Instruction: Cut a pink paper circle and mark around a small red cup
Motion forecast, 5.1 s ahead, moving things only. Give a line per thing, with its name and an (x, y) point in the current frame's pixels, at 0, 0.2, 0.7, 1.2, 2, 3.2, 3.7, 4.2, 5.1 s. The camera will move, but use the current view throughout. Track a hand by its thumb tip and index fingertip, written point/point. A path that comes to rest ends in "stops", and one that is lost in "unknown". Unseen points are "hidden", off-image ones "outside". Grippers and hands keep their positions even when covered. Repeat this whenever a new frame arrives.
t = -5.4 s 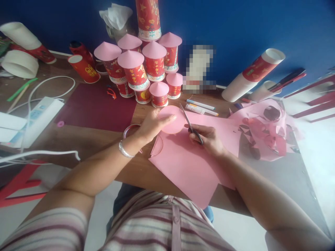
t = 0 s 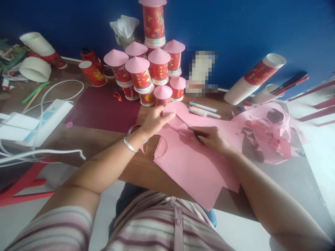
pink paper circle: (176, 114) (177, 114) (176, 113) (173, 109) (178, 114) (180, 124) (179, 130) (178, 134) hidden
black-handled scissors: (192, 130) (192, 130) (192, 129) (192, 128) (212, 129) (198, 122) stops
left hand: (178, 114)/(173, 114) (177, 114)/(174, 114) (177, 114)/(174, 114) (175, 108)/(173, 107) (180, 118)/(176, 111) (178, 128)/(176, 115) (175, 130)/(176, 120) (177, 131)/(174, 126) (194, 113)/(193, 105)
right hand: (193, 136)/(186, 128) (193, 136)/(186, 128) (193, 136)/(186, 129) (195, 135)/(188, 130) (219, 130)/(211, 128) (205, 151)/(186, 151) (203, 163)/(185, 161) (210, 140)/(201, 141) (195, 115)/(194, 114)

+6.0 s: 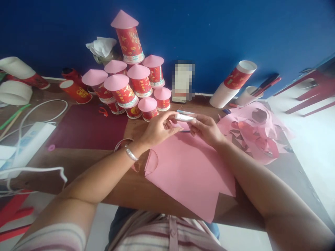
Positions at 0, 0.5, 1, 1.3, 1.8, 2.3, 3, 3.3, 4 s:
white glue stick: (186, 119) (182, 124) (182, 123) (183, 124) (183, 124) (183, 124) (184, 125) (182, 125) (186, 121)
left hand: (182, 129)/(179, 115) (183, 128)/(178, 123) (182, 127)/(177, 123) (182, 128)/(177, 124) (182, 128)/(177, 124) (183, 127)/(177, 125) (182, 128)/(178, 126) (184, 128)/(177, 127) (183, 128)/(180, 116)
right hand: (191, 119)/(187, 121) (190, 120)/(188, 127) (190, 120)/(193, 130) (193, 119)/(191, 132) (192, 118)/(191, 130) (191, 120)/(192, 132) (193, 118)/(190, 132) (191, 119)/(193, 133) (192, 120)/(190, 118)

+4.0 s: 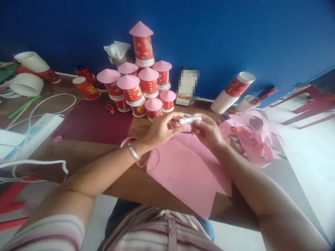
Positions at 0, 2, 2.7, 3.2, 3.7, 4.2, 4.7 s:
white glue stick: (189, 121) (178, 134) (180, 132) (178, 132) (191, 123) (191, 124) (183, 131)
left hand: (186, 127)/(183, 116) (168, 147)/(164, 151) (169, 148)/(163, 150) (169, 147)/(164, 150) (169, 148)/(164, 150) (172, 143)/(170, 135) (183, 131)/(182, 129)
right hand: (195, 120)/(193, 118) (174, 135)/(176, 136) (172, 134)/(175, 135) (173, 134)/(175, 135) (188, 122)/(192, 122) (197, 121)/(194, 125) (192, 127)/(189, 134)

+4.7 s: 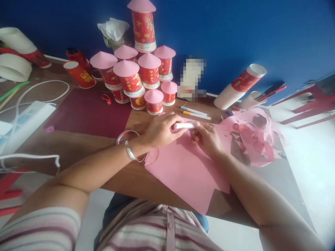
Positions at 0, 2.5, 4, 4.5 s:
white glue stick: (185, 126) (194, 113) (190, 117) (188, 120)
right hand: (194, 122)/(191, 131) (202, 116)/(199, 115) (196, 119)/(195, 119) (193, 121)/(191, 122)

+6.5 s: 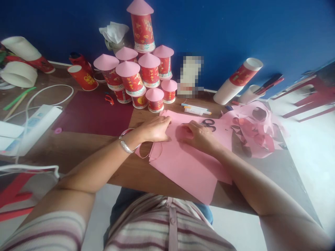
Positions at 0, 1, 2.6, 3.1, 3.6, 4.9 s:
pink paper circle: (177, 132) (179, 126) (180, 133) (184, 127) (183, 128) (181, 128)
right hand: (180, 139)/(182, 129) (183, 125)/(189, 129) (182, 129)/(187, 129) (187, 124)/(188, 120) (185, 127)/(185, 127) (183, 128)/(185, 130)

